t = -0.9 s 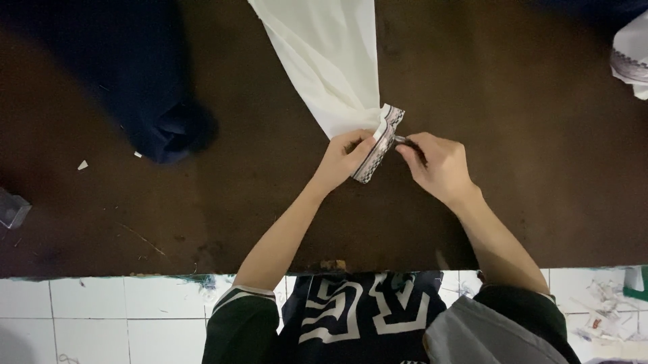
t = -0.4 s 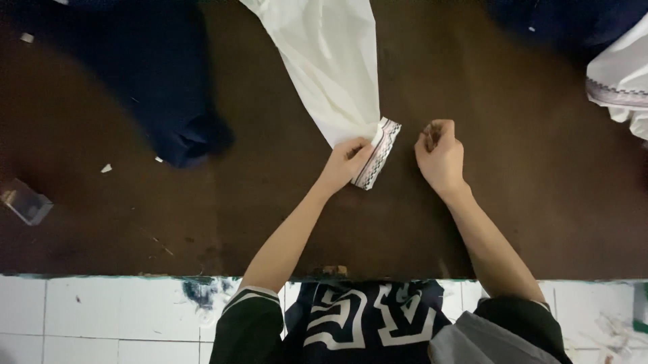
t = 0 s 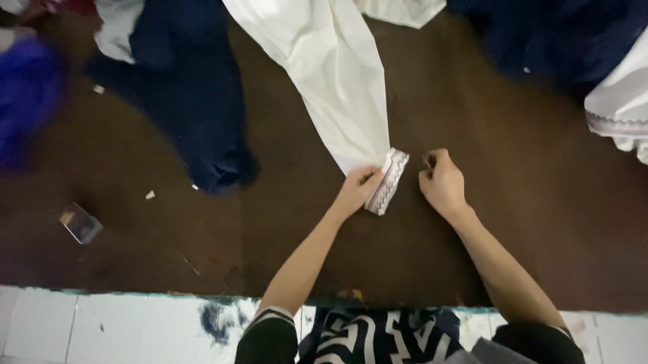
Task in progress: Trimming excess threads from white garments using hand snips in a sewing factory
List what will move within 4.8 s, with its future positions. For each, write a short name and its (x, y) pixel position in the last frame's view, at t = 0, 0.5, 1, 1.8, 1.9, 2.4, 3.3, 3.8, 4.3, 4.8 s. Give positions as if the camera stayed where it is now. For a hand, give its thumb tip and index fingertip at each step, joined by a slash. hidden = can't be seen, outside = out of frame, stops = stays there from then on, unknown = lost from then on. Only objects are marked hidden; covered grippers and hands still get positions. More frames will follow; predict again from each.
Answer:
yellow-handled thread snips: (427, 164) (422, 162) (423, 158) (438, 172) (437, 173) (432, 175) stops
white garment with embroidered cuffs: (329, 71) (330, 59) (331, 52) (338, 59) (340, 58) (339, 62) (338, 60) (338, 66) stops
left hand: (381, 172)/(384, 179) (382, 172)/(384, 181) (382, 172)/(385, 178) (419, 180)/(419, 175) (417, 178)/(415, 174) (412, 177)/(407, 177) (409, 179)/(404, 180) stops
right hand: (426, 173)/(431, 161) (423, 173)/(427, 161) (424, 173)/(430, 159) (436, 173)/(433, 163) (432, 174)/(431, 164) (421, 178)/(424, 169) stops

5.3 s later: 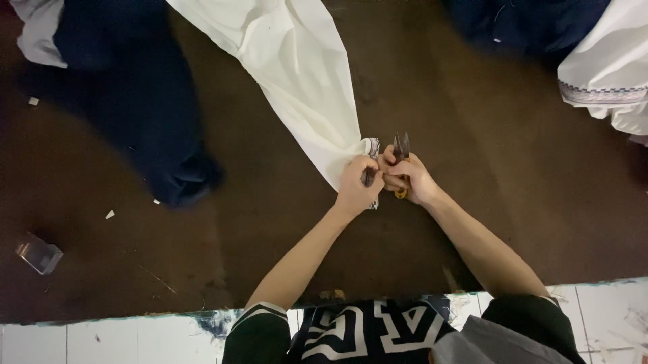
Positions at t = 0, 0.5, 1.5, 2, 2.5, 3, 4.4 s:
yellow-handled thread snips: (402, 165) (403, 166) (404, 165) (405, 164) (404, 164) (404, 164) (432, 122)
white garment with embroidered cuffs: (287, 51) (283, 42) (271, 25) (278, 17) (272, 22) stops
left hand: (380, 172)/(375, 171) (381, 173)/(374, 169) (380, 170)/(375, 167) (381, 170)/(375, 167) (379, 172)/(376, 166) (380, 171)/(375, 168) (391, 185)/(393, 172)
right hand: (388, 170)/(394, 161) (389, 171)/(394, 161) (392, 169)/(395, 159) (391, 168)/(393, 160) (390, 167)/(392, 159) (391, 168)/(395, 158) (422, 130)/(427, 122)

